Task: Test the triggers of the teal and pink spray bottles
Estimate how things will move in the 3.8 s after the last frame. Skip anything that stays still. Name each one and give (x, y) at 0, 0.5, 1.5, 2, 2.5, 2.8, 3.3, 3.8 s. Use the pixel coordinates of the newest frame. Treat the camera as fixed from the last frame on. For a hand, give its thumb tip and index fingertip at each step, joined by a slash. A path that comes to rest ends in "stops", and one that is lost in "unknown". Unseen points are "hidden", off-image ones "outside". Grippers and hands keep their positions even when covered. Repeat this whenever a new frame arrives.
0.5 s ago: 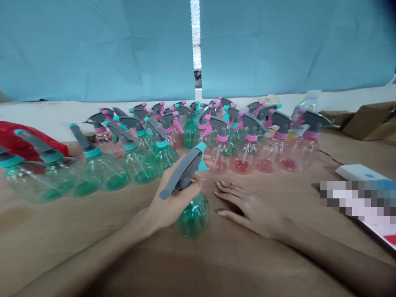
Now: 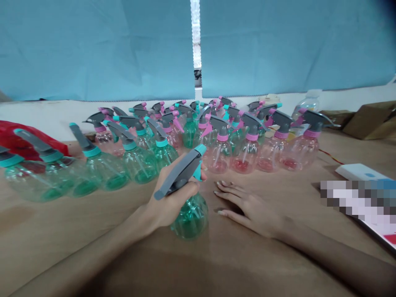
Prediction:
teal spray bottle: (187, 200) (188, 198) (189, 196) (187, 201) (188, 200) (190, 196) (199, 188) (199, 179)
right hand: (222, 215)/(216, 192) (222, 215)/(215, 193) (223, 215)/(215, 192) (222, 216)/(215, 192) (222, 215)/(215, 193) (222, 216)/(214, 189) (192, 217)/(207, 171) (200, 192)/(208, 170)

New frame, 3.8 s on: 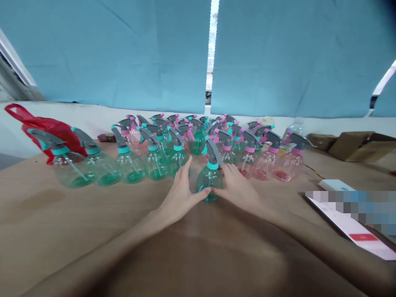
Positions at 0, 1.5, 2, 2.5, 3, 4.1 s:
teal spray bottle: (211, 174) (207, 150) stops
pink spray bottle: (226, 153) (226, 153) (228, 160) (235, 187) (209, 198) (216, 180)
left hand: (209, 188)/(191, 158) (199, 196)/(204, 193) (215, 191)/(217, 188) (242, 177)/(229, 156) (211, 180)/(219, 167) (215, 173)/(219, 169)
right hand: (208, 187)/(215, 171) (226, 158)/(232, 151) (220, 160)/(230, 155) (215, 209)/(231, 184) (223, 229)/(219, 194) (226, 219)/(218, 194)

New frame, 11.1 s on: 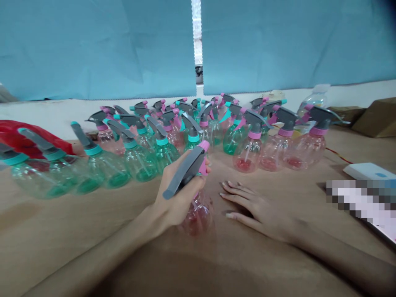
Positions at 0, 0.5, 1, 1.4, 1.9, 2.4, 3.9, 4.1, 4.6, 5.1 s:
pink spray bottle: (196, 196) (194, 198) (193, 199) (191, 200) (192, 203) (195, 207) (251, 174) (246, 172) (230, 160) (225, 148)
right hand: (231, 218)/(221, 196) (231, 218)/(221, 196) (231, 218)/(221, 196) (231, 218)/(221, 196) (231, 218)/(221, 196) (231, 218)/(221, 196) (234, 199)/(248, 172) (236, 190)/(244, 171) (233, 176)/(232, 156) (225, 163)/(227, 143)

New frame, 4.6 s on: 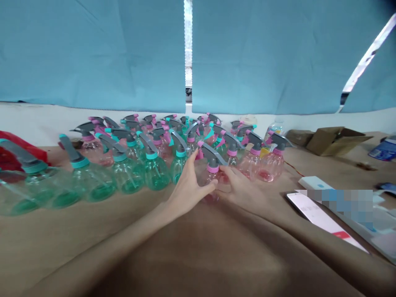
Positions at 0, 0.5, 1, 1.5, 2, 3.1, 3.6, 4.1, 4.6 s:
pink spray bottle: (212, 176) (209, 164) (208, 162) stops
pink spray bottle: (231, 157) (231, 157) (231, 157) (231, 157) (229, 159) (201, 213) (179, 208) (183, 203) (183, 205)
left hand: (214, 180)/(199, 149) (192, 204)/(197, 191) (194, 206)/(199, 198) (203, 200)/(208, 194) (217, 196)/(221, 192) (212, 189)/(213, 170) (189, 191)/(195, 170) (191, 189)/(193, 184) (191, 192)/(194, 189)
right hand: (215, 189)/(214, 172) (209, 176)/(211, 159) (209, 172)/(210, 156) (237, 165)/(237, 162) (225, 161)/(231, 151) (186, 251)/(201, 200) (209, 227)/(205, 201) (211, 231)/(205, 201) unknown

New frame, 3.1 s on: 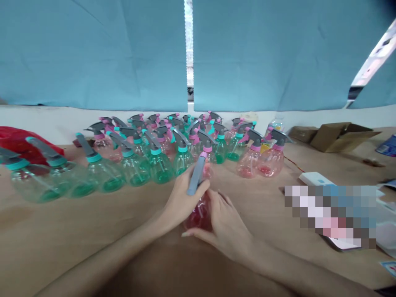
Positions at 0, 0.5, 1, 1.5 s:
pink spray bottle: (199, 202) (179, 197) (183, 192) (182, 193)
left hand: (209, 180)/(211, 164) (188, 182)/(194, 164) (190, 180)/(192, 176) (191, 183)/(193, 180)
right hand: (186, 233)/(200, 191) (208, 216)/(205, 194) (209, 220)/(205, 194) unknown

